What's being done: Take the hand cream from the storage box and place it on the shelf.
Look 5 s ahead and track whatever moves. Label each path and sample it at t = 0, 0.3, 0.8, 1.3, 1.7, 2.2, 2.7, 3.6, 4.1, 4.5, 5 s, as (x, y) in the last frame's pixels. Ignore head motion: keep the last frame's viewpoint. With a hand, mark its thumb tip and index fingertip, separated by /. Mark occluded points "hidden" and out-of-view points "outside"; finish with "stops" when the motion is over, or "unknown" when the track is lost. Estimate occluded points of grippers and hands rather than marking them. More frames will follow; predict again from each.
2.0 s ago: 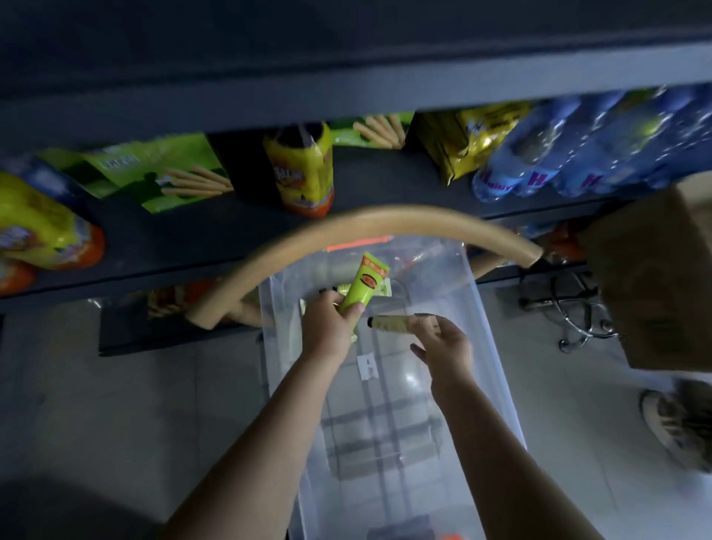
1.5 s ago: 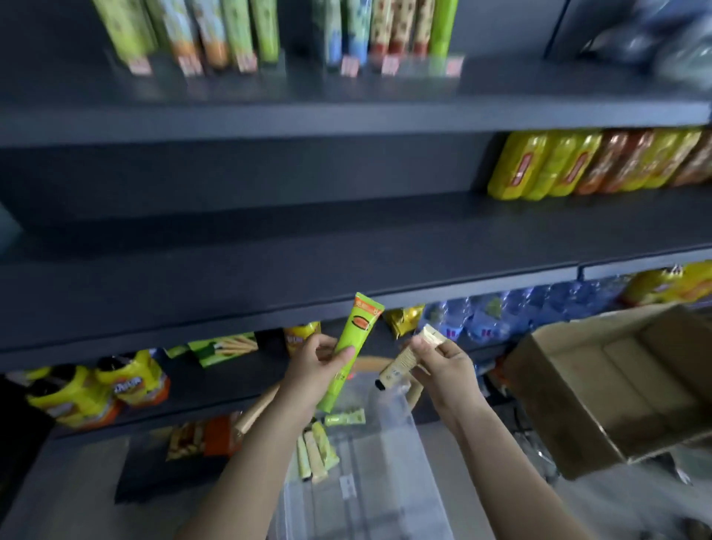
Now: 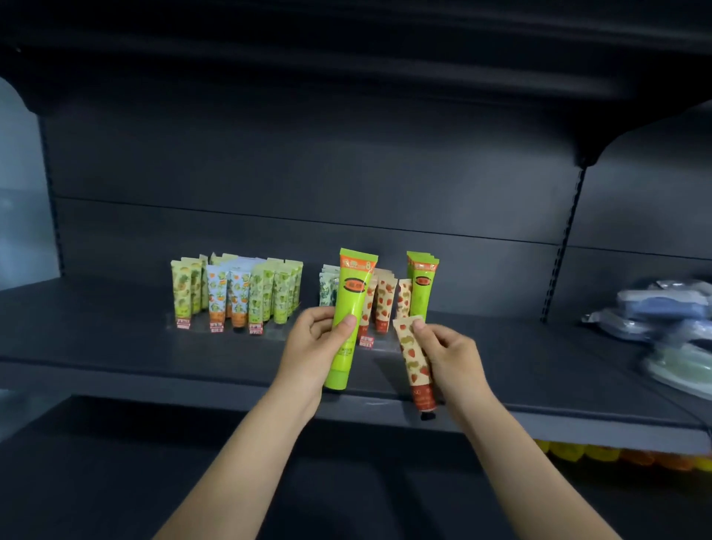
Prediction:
large lime green tube: (349, 316) (358, 295) (356, 291) (355, 291) (359, 284) (418, 260) (433, 283) (427, 301) stops
strawberry print hand cream tube: (416, 365) (409, 299) (390, 302) (384, 310) stops
left hand: (354, 314)/(344, 306) (364, 299)/(358, 285) (360, 295)/(356, 281) (360, 295)/(356, 282) (365, 290)/(360, 277) (426, 258)/(421, 236) (439, 274)/(440, 262) (430, 287)/(429, 271) (419, 257)/(417, 247) (379, 284)/(376, 281) (281, 404)/(281, 372)
right hand: (414, 318)/(404, 339) (414, 276)/(415, 282) (393, 281)/(397, 292) (384, 300)/(387, 297) (383, 304)/(388, 297) (429, 362)/(439, 348) (432, 368)/(441, 351) (432, 368)/(439, 352) (431, 368)/(441, 358) (439, 353)/(448, 359) (394, 433)/(409, 410)

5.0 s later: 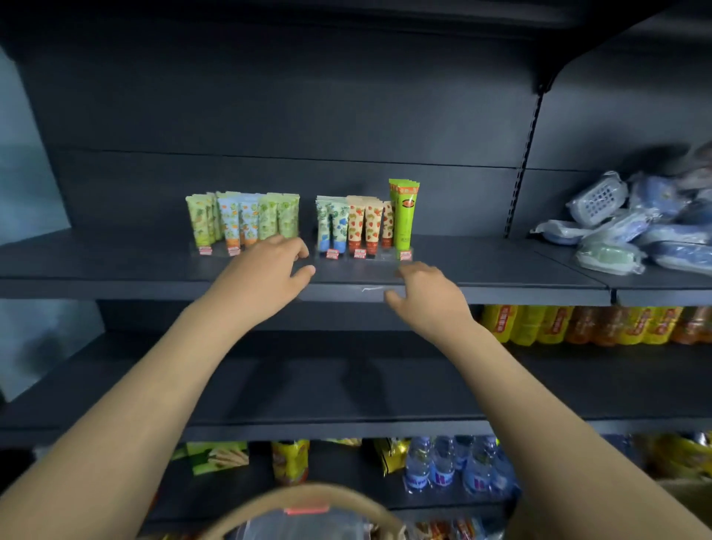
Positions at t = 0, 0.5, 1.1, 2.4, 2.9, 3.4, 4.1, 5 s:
green fruit print hand cream tube: hidden outside outside outside outside (298, 528) (304, 324) (285, 206)
yellow pineapple print hand cream tube: hidden outside outside outside outside (250, 532) (238, 325) (232, 221)
left hand: (311, 268)/(306, 253) (203, 527)/(202, 498) outside outside outside (239, 516)/(239, 512) (227, 301)/(224, 302) (226, 192)/(228, 198)
right hand: (388, 290)/(397, 280) (312, 511)/(327, 481) outside outside outside (304, 533)/(318, 521) (304, 310)/(309, 304) (279, 194)/(294, 192)

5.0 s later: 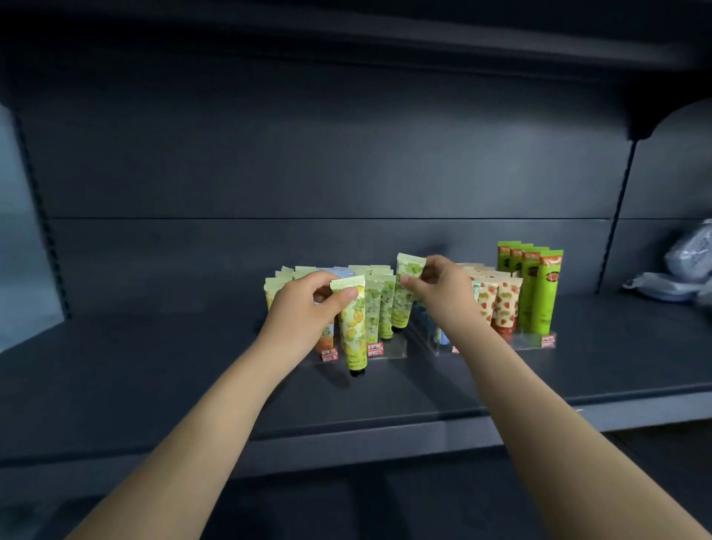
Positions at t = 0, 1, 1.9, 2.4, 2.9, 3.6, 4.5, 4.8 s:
green fruit print hand cream tube: (405, 292) (392, 315) stops
yellow pineapple print hand cream tube: (353, 324) (329, 314) (296, 250) (302, 269) (307, 301) (305, 310) (310, 319) (312, 322)
left hand: (353, 287)/(347, 292) (328, 278)/(327, 282) (294, 221)/(293, 223) (301, 244)/(298, 243) (306, 277)/(306, 275) (306, 276)/(307, 275) (327, 356)/(326, 352) (416, 516)/(400, 496)
right hand: (400, 277)/(413, 271) (394, 306)/(409, 290) (290, 393)/(307, 413) (295, 382)/(312, 402) (296, 393)/(311, 404) (297, 394)/(310, 409) (418, 381)/(422, 354) (532, 475)/(515, 412)

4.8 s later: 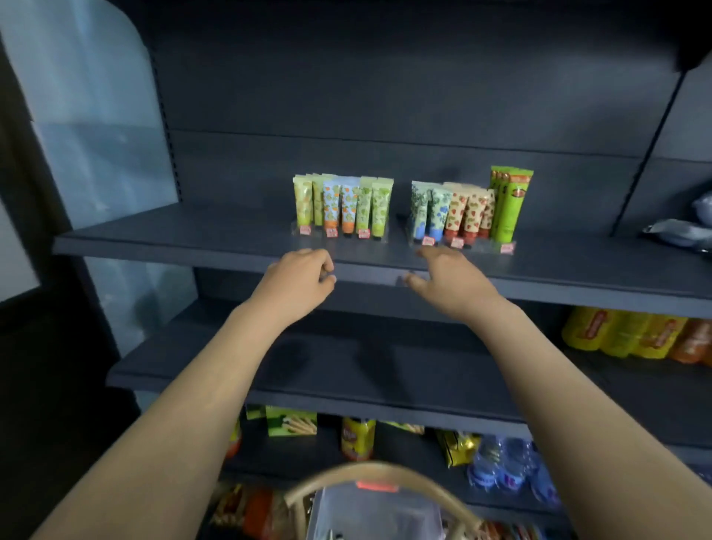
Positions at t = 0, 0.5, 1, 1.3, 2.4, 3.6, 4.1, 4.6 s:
yellow pineapple print hand cream tube: hidden outside outside outside outside (357, 531) (349, 423) (367, 328)
strawberry print hand cream tube: hidden outside outside outside outside (398, 525) (393, 410) (425, 318)
left hand: (333, 278)/(331, 274) (352, 477)/(350, 459) outside outside outside (342, 516)/(339, 508) (327, 386)/(333, 370) (336, 288)/(341, 280)
right hand: (406, 277)/(418, 254) (426, 478)/(434, 451) outside outside outside (415, 525)/(416, 526) (407, 395)/(404, 399) (437, 294)/(435, 302)

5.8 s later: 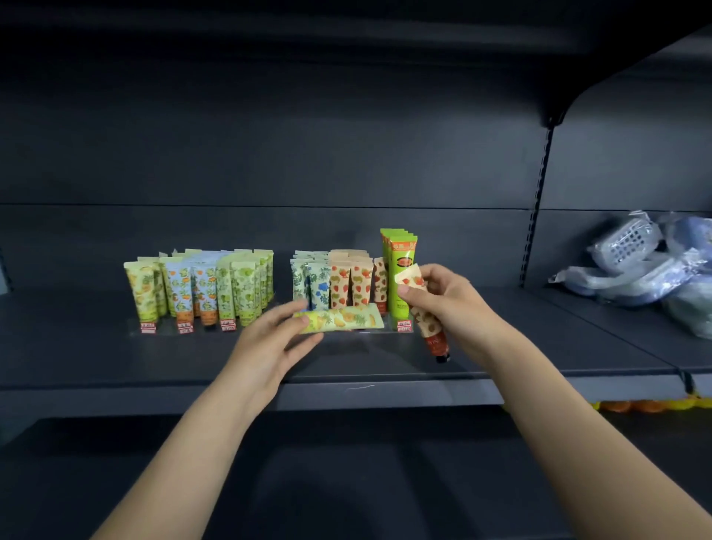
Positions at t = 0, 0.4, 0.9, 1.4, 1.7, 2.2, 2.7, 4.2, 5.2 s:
yellow pineapple print hand cream tube: (339, 320) (340, 307) (328, 290) (333, 259) (340, 254) (334, 249) (331, 249) (318, 245) (131, 307)
strawberry print hand cream tube: (424, 313) (421, 300) (401, 293) (383, 275) (389, 265) (384, 271) (381, 278) (378, 287) (378, 287)
left hand: (309, 319)/(314, 306) (332, 316)/(320, 311) (336, 302)/(332, 268) (338, 252)/(337, 241) (345, 246)/(344, 238) (341, 244)/(341, 234) (338, 244)/(340, 233) (324, 241)/(326, 230) (136, 300)/(135, 283)
right hand: (396, 287)/(399, 280) (390, 284)/(399, 273) (382, 276)/(386, 269) (388, 260)/(393, 254) (380, 242)/(383, 236) (377, 251)/(379, 243) (373, 258)/(376, 254) unknown

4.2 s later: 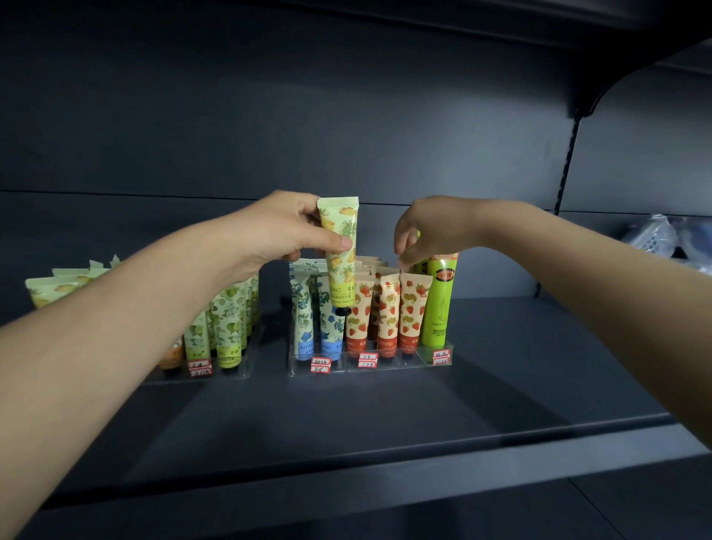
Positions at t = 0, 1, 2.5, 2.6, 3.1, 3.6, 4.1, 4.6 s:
yellow pineapple print hand cream tube: (340, 253) outside (42, 294) (52, 298) (86, 320) (85, 326) (47, 331) (47, 331)
left hand: (350, 246)/(349, 231) outside (51, 270)/(46, 256) (60, 276)/(55, 262) (93, 291)/(97, 278) (93, 284)/(106, 272) (46, 267)/(69, 257) outside

